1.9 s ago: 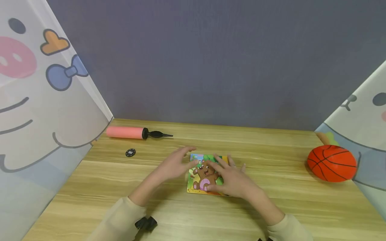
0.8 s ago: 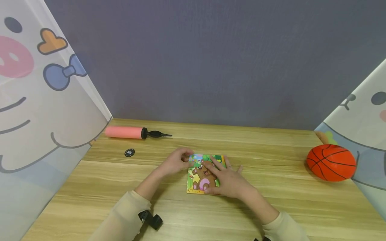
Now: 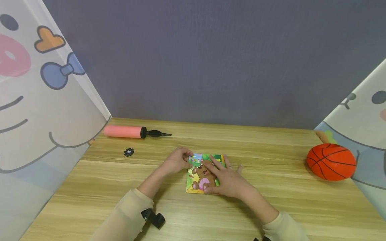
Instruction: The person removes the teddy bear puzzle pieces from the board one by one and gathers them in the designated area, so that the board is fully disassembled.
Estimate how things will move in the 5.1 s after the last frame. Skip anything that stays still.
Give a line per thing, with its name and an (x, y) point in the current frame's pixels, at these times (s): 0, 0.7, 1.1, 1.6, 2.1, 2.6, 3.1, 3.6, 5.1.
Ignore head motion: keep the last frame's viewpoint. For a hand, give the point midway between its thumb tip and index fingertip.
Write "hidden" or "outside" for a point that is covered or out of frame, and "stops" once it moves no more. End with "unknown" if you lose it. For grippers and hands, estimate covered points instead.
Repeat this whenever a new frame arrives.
blue and green corner puzzle piece: (194, 159) (195, 159) (196, 158) (195, 158) (195, 158) (191, 158) (183, 158) (173, 159) (146, 159)
left hand: (192, 164) (192, 164) (192, 161) (191, 159) (191, 157) (187, 156) (177, 156) (167, 156) (139, 156)

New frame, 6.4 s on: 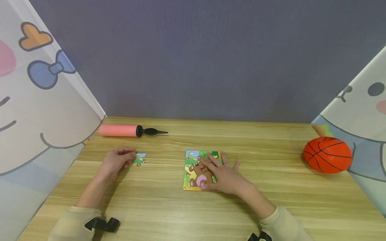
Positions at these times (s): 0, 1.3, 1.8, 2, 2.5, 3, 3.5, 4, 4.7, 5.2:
left hand: (131, 154) (173, 155) (186, 157) (191, 157) (196, 161) (197, 164) (197, 163) (198, 162) stops
right hand: (200, 176) (209, 173) unknown

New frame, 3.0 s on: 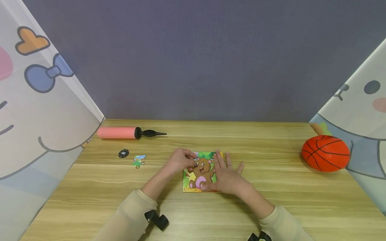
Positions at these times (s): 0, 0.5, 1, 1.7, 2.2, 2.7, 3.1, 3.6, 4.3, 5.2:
green and brown bear-head puzzle piece: (203, 157) (203, 157) (203, 157) (203, 158) (203, 157) (203, 158) (202, 157) (201, 156) (187, 156) (172, 155)
left hand: (196, 164) (196, 164) (197, 162) (197, 162) (199, 161) (198, 160) (197, 159) (195, 158) (180, 158) (163, 157)

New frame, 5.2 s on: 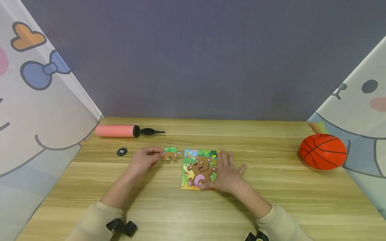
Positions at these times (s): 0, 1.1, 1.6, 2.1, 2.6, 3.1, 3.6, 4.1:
green and brown bear-head puzzle piece: (171, 154) (158, 155) (156, 156) stops
left hand: (161, 156) (149, 155) (146, 156) (158, 154) (183, 161) (202, 165) (206, 164) (208, 162)

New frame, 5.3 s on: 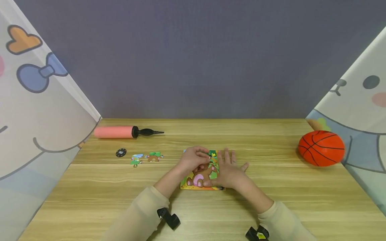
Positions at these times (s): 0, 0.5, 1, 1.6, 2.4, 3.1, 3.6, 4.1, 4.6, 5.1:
green corner puzzle piece with yellow bird: (212, 156) (212, 156) (211, 156) (205, 155) (188, 154) (175, 156) (174, 156) stops
left hand: (210, 159) (210, 158) (208, 157) (201, 155) (183, 154) (169, 155) (168, 156) (168, 156) (169, 156) (181, 163)

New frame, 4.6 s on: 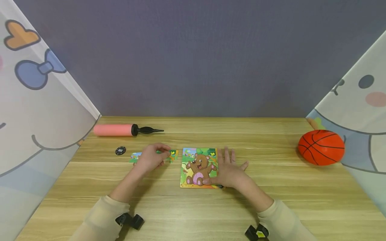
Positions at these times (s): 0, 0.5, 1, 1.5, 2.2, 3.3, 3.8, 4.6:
yellow and brown bear-paw puzzle piece: (188, 166) (188, 166) (188, 166) (188, 166) (188, 165) (189, 165) (184, 166) (165, 167)
left hand: (168, 154) (181, 162) (187, 167) (188, 169) (188, 169) (185, 164) (178, 163) (158, 165)
right hand: (211, 167) (202, 171) unknown

